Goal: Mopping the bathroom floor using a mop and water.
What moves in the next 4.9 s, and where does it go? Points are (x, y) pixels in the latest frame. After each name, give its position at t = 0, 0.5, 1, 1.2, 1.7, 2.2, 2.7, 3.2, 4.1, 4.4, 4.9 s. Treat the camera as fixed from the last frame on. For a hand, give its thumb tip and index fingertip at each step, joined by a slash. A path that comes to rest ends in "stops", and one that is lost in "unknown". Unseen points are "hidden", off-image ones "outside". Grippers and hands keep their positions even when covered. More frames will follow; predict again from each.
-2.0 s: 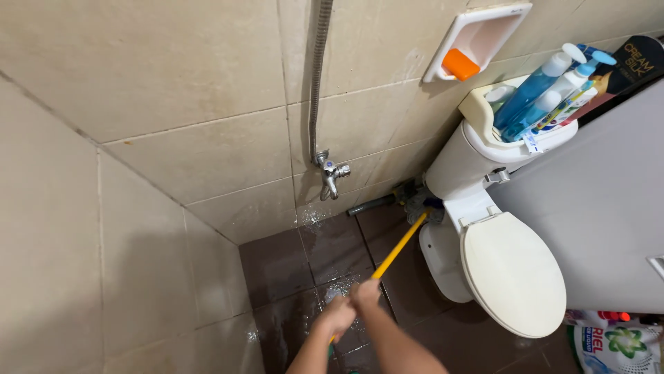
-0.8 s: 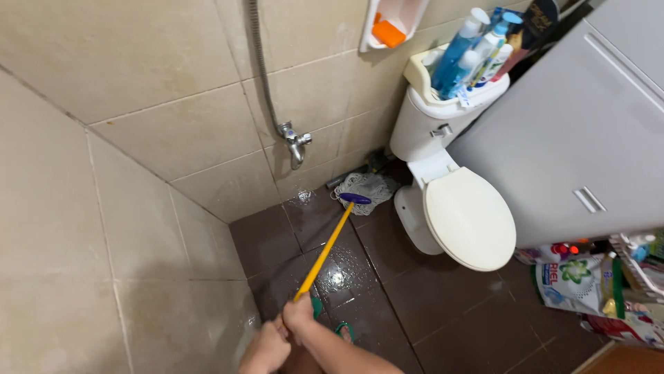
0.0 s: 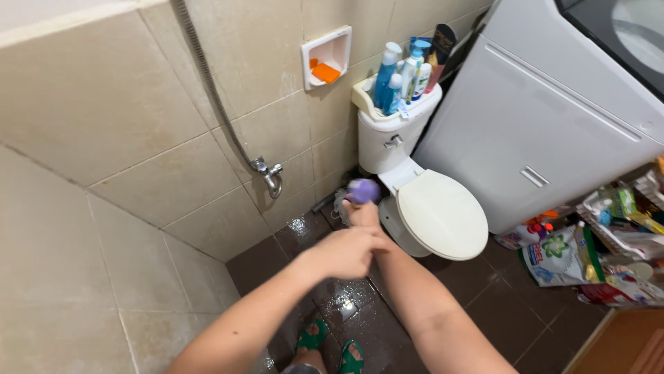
string mop with yellow and purple handle: (356, 199) (450, 287) (555, 280) (578, 275) outside outside outside outside (658, 245) (630, 271) (582, 265)
left hand: (361, 255)/(379, 249) (417, 280)/(450, 256) (510, 281)/(508, 272) (539, 283)/(532, 269) (637, 277)/(631, 272) (619, 241)/(626, 235) (623, 222)/(623, 218) (631, 223)/(622, 224) (607, 254)/(609, 239) (588, 261)/(582, 249) (582, 266)/(554, 261)
right hand: (345, 202)/(349, 201) (428, 278)/(426, 274) (546, 278)/(542, 266) (618, 250)/(607, 255) outside outside outside outside outside outside outside/(647, 308)

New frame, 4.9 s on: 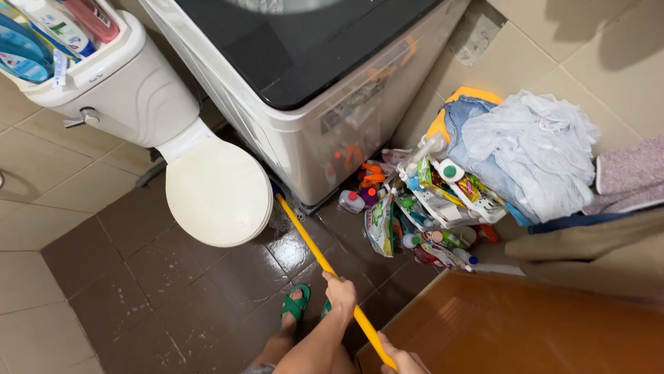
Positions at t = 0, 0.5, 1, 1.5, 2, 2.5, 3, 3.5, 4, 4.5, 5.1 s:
string mop with yellow and purple handle: (334, 280) (321, 270) (344, 255) (331, 246) (348, 263) (350, 238) (309, 211) (323, 215) (357, 253) (361, 254) (347, 252)
left hand: (343, 278)/(321, 271) (324, 263)/(310, 258) (349, 255)/(331, 249) (320, 225)/(307, 221) (366, 271)/(342, 263) (362, 239)/(340, 235) (311, 203)/(291, 197) (325, 210)/(303, 205) (375, 260)/(348, 253) (356, 256)/(335, 229) (352, 247)/(344, 240)
right hand: (387, 338)/(381, 331) (345, 311)/(337, 289) (372, 302)/(368, 280) (337, 257)/(332, 239) (387, 320)/(380, 295) (392, 280)/(382, 259) (317, 223)/(311, 219) (340, 237)/(329, 231) (390, 291)/(378, 281) (385, 263)/(372, 253) (342, 251)/(350, 266)

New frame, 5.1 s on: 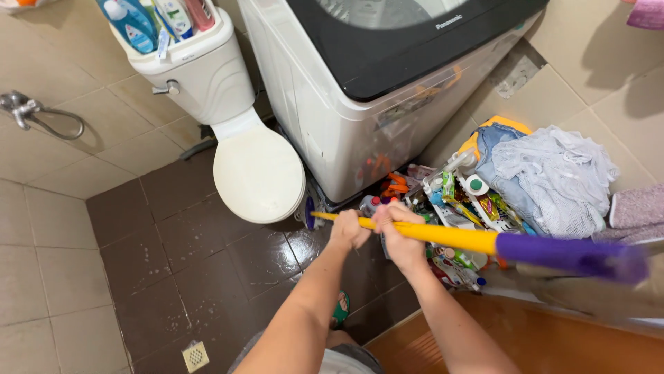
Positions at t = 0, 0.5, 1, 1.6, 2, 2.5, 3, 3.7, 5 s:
string mop with yellow and purple handle: (369, 223) (318, 279) (382, 249) (294, 250) (351, 271) (372, 282) (232, 278) (198, 244) (104, 242)
left hand: (370, 225)/(362, 220) (310, 278)/(303, 272) (377, 254)/(383, 249) (290, 254)/(294, 249) (343, 260)/(329, 259) (368, 283)/(370, 274) (246, 257)/(241, 251) (234, 246)/(224, 238) (165, 228)/(167, 231)
right hand: (374, 213)/(378, 226) (338, 272)/(342, 288) (426, 241)/(440, 273) (302, 236)/(315, 260) (379, 264)/(386, 292) (404, 278)/(414, 306) (241, 299)/(241, 319) (189, 262)/(195, 276) (132, 200)/(161, 222)

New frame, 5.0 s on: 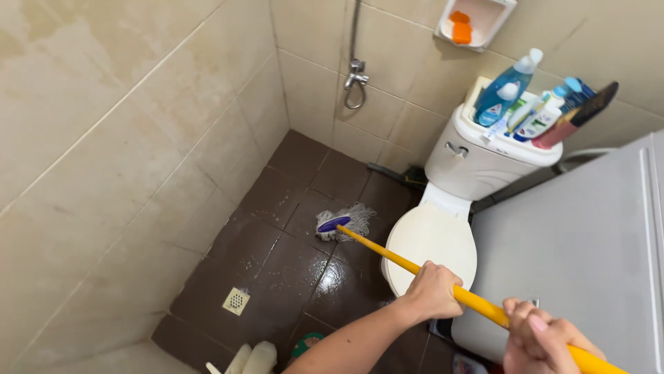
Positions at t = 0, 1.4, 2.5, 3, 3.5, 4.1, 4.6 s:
string mop with yellow and purple handle: (415, 270) (335, 162) (408, 174) (329, 156) (337, 164) (365, 156) (371, 166)
left hand: (451, 301)/(447, 302) (334, 160)/(330, 166) (418, 179)/(414, 182) (336, 160)/(332, 156) (337, 173)/(335, 172) (358, 173)/(358, 168) (380, 170)/(366, 172)
right hand: (538, 326)/(540, 364) (346, 158)/(356, 163) (424, 186)/(436, 195) (330, 157)/(341, 164) (350, 162)/(364, 163) (387, 141)/(393, 148) (378, 159)/(386, 172)

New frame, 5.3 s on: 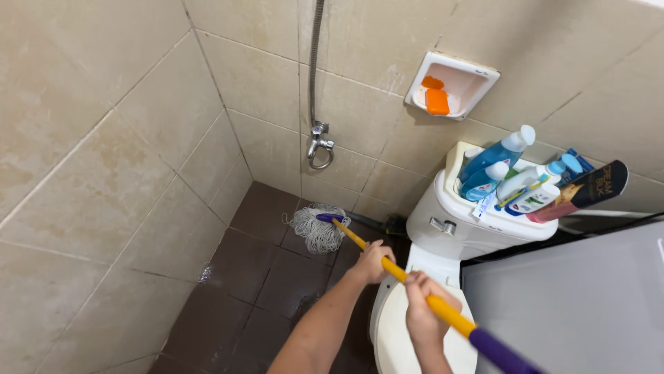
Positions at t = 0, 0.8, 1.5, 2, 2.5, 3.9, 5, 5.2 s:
string mop with yellow and purple handle: (392, 268) (349, 105) (366, 99) (366, 99) (380, 112) (389, 329) (401, 340) (344, 332)
left hand: (388, 264)/(390, 258) (317, 141)/(313, 130) (316, 142)/(315, 140) (328, 155)/(329, 151) (350, 163)/(353, 142) (386, 298)/(374, 300) (392, 315)/(388, 321) (342, 305)/(332, 310)
right hand: (403, 279)/(414, 302) (334, 90)/(342, 109) (355, 83)/(356, 101) (352, 91)/(353, 109) (362, 107)/(361, 124) outside (462, 368)/outside (370, 373)/outside

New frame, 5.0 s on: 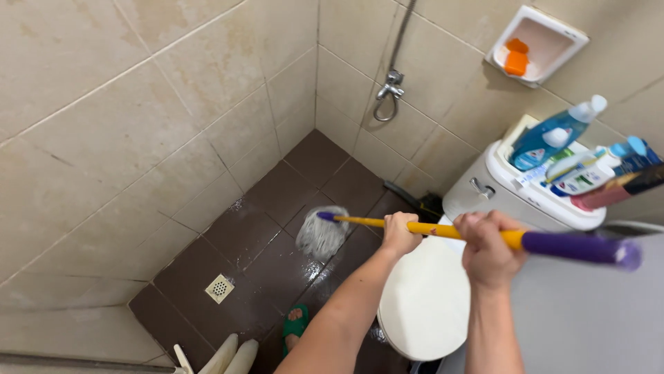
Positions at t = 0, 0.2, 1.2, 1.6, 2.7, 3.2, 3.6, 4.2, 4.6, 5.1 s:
string mop with yellow and purple handle: (423, 229) (377, 217) (326, 163) (315, 169) (312, 204) (349, 209) (330, 235) (345, 231) (285, 250) (375, 210)
left hand: (415, 229)/(411, 232) (373, 216)/(365, 215) (326, 162)/(322, 167) (326, 177)/(317, 178) (318, 203)/(314, 206) (347, 218)/(346, 212) (328, 244)/(327, 240) (344, 227)/(338, 235) (282, 232)/(278, 241) (373, 218)/(377, 214)
right hand: (475, 221)/(489, 245) (401, 219)/(410, 236) (325, 155)/(342, 164) (310, 170)/(330, 167) (330, 215)/(351, 208) (387, 179)/(405, 188) (354, 213)/(376, 208) (368, 228)/(388, 227) (304, 277)/(318, 268) (395, 208)/(419, 199)

